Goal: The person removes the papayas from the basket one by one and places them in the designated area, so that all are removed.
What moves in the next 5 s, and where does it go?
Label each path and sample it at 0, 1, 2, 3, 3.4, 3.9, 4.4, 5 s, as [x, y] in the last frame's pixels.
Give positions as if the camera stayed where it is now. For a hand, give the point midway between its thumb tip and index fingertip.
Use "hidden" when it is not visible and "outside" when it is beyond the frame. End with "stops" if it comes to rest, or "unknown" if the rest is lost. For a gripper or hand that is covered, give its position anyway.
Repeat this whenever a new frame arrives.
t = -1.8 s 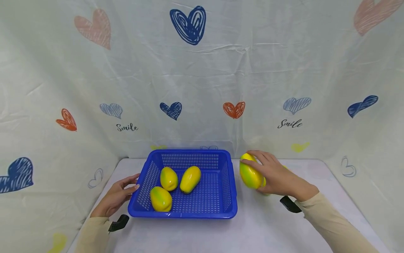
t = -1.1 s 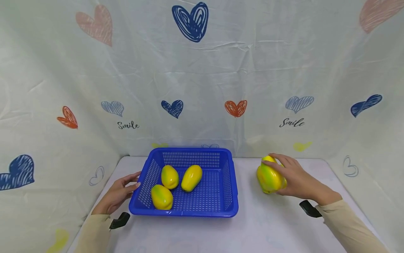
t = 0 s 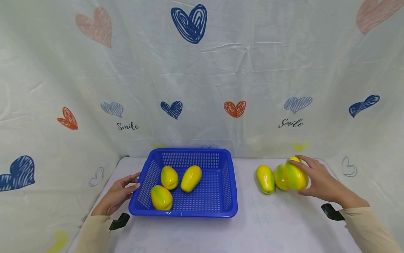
yellow-green papaya: [297, 174] [305, 177] [305, 183] [303, 184] stops
right hand: [292, 180] [303, 183] [304, 189] [302, 188] stops

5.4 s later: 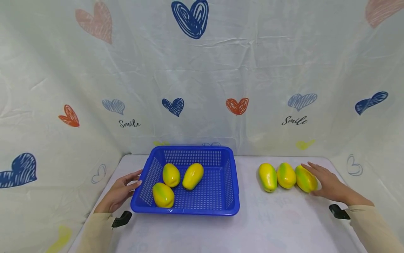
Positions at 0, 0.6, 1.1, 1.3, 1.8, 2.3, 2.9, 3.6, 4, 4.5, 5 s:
right hand: [306, 182] [296, 177] [283, 178] [277, 177] [263, 177] [247, 177] [229, 178] [213, 178] [205, 177] [198, 175] [191, 178]

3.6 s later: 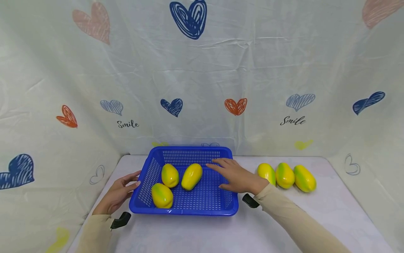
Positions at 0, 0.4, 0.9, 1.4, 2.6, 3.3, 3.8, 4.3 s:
yellow-green papaya: [192, 176] [192, 176] [192, 176] [191, 177] [192, 183] [202, 177] [217, 175] [232, 176]
right hand: [211, 178] [203, 178] [196, 176] [190, 178] [188, 189] [196, 182] [213, 182] [230, 182]

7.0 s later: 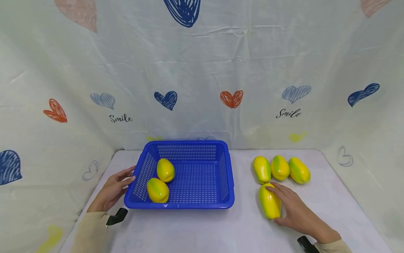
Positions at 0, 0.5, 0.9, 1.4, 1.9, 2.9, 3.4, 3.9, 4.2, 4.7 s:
right hand: [269, 207] [268, 205] [268, 204] [269, 203] [258, 192] [204, 180] [185, 182] [174, 183] [171, 183] [163, 186]

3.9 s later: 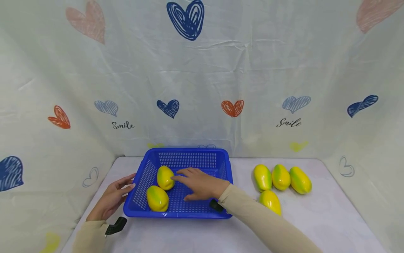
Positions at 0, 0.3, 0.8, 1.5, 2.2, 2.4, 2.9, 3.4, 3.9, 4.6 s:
yellow-green papaya: [158, 199] [158, 199] [158, 199] [158, 199] [159, 200] [161, 199] [169, 199] [179, 199] [191, 191] [215, 182]
right hand: [175, 191] [171, 191] [163, 194] [154, 201] [155, 204] [157, 205] [165, 206] [176, 207] [187, 198] [209, 188]

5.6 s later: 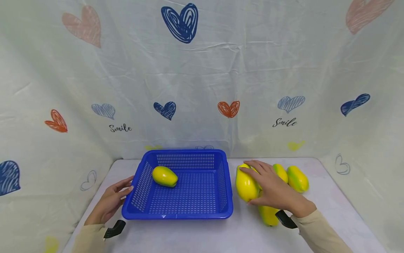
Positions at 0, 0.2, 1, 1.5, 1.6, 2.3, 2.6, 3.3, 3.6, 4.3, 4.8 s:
yellow-green papaya: [247, 183] [255, 184] [276, 190] [287, 196] [288, 196] [291, 206] [291, 208] [288, 207] [287, 206] [283, 204] [283, 204]
right hand: [242, 188] [250, 189] [272, 196] [283, 200] [284, 201] [288, 211] [287, 214] [285, 213] [285, 212] [286, 211] [283, 207]

